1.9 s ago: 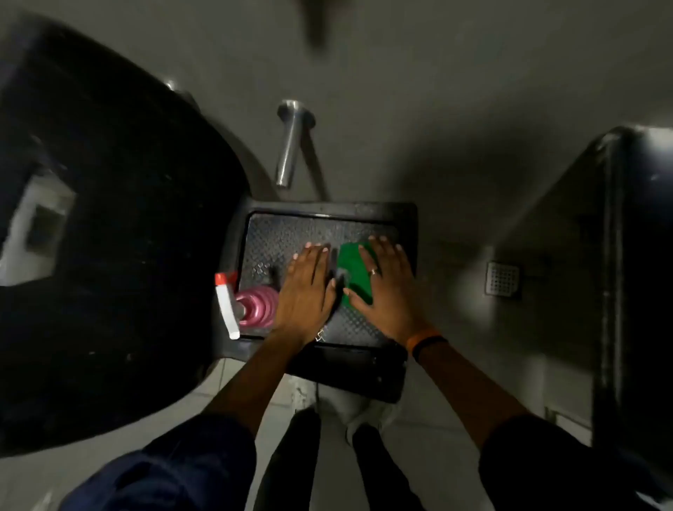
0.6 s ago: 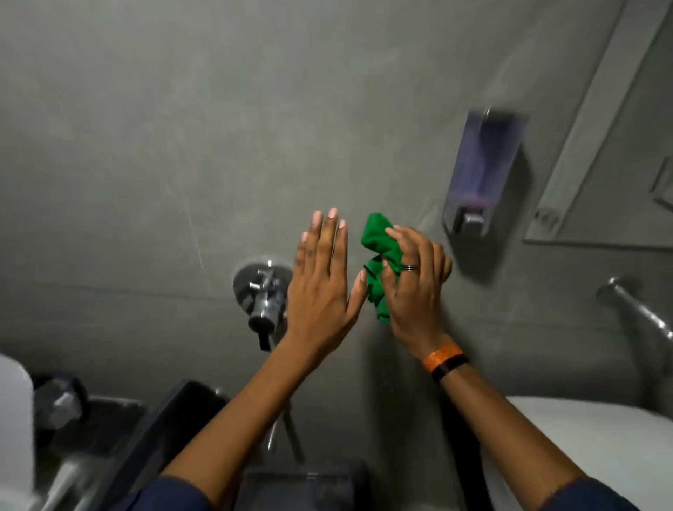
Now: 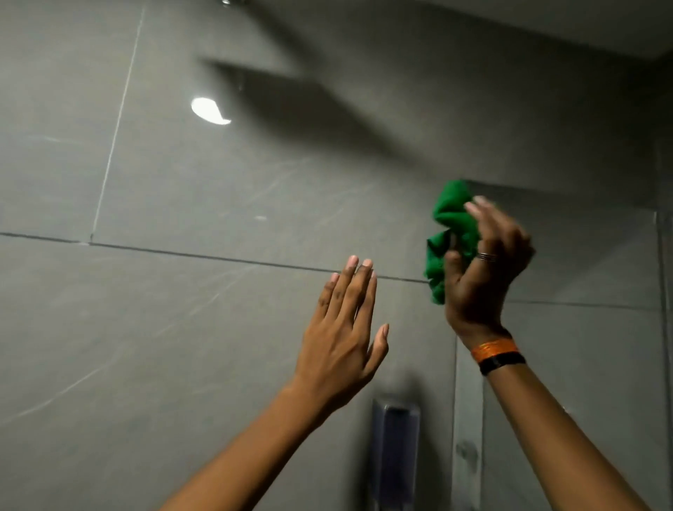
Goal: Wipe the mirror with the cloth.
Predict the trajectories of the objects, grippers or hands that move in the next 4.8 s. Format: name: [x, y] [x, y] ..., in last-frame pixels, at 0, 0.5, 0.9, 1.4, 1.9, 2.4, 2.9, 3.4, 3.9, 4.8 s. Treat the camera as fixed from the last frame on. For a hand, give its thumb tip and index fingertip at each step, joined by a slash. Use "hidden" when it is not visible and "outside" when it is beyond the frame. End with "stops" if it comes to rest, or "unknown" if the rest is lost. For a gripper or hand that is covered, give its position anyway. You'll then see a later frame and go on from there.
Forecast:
green cloth: [450, 240] [476, 255] [496, 224] [488, 215] [575, 236] [620, 238] [632, 287] [641, 421] [645, 496] [558, 509]
left hand: [384, 318]/[369, 269] [425, 301]/[413, 264] [447, 272]/[436, 236] [457, 263]/[445, 230] [459, 265]/[449, 229] [460, 265]/[449, 228] [458, 294]/[448, 256] [460, 334]/[455, 294] [464, 339]/[459, 298] [463, 339]/[459, 298]
right hand: [458, 240]/[486, 203] [449, 256]/[464, 222] [470, 219]/[485, 187] [465, 210]/[475, 177] [555, 223]/[578, 198] [606, 227]/[633, 201] [617, 269]/[648, 248] [631, 407]/[667, 393] [637, 471]/outside [529, 486]/[572, 483]

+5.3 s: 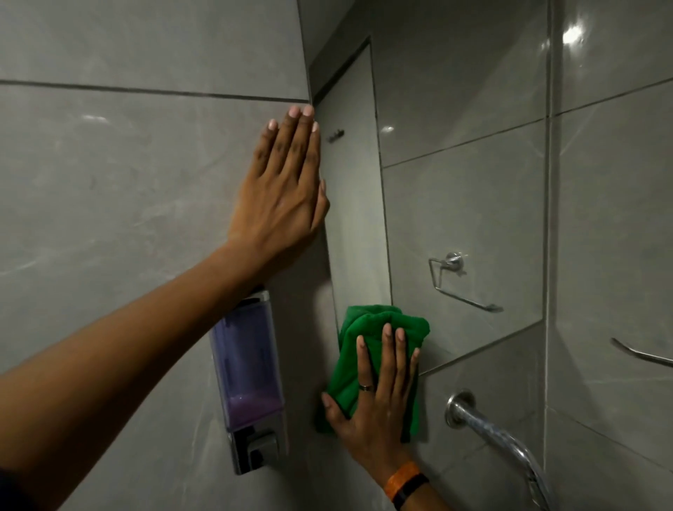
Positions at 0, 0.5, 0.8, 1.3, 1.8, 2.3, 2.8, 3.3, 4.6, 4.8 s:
green cloth: [376, 363] [362, 277] [358, 160] outside outside [517, 30] [526, 133] [527, 287] [392, 343] [374, 325]
left hand: [326, 178]/[311, 116] [305, 160]/[293, 100] [282, 119]/[262, 54] [277, 61]/outside [285, 59]/outside [289, 62]/outside [323, 155]/[309, 84] [326, 175]/[310, 107] [293, 188]/[281, 117] [282, 184]/[271, 114]
right hand: [324, 385]/[365, 332] [313, 287]/[337, 230] [309, 171]/[327, 107] outside outside outside [512, 107]/[539, 88] [521, 264]/[548, 254] [357, 342]/[393, 305] [337, 330]/[367, 286]

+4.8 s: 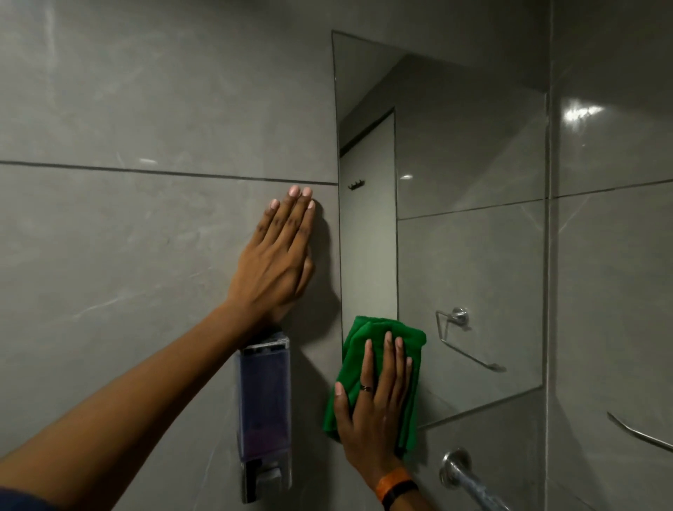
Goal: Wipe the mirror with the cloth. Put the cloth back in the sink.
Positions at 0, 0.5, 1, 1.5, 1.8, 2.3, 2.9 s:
green cloth: [376, 377] [353, 217] [340, 93] [208, 101] [124, 315] outside outside
left hand: [310, 251]/[308, 197] [280, 211]/[272, 160] [226, 122]/[217, 64] [10, 111]/outside outside unknown
right hand: [343, 377]/[374, 339] [317, 208]/[332, 163] [315, 80]/[311, 35] [192, 96]/[173, 35] [131, 315]/[109, 264] outside outside

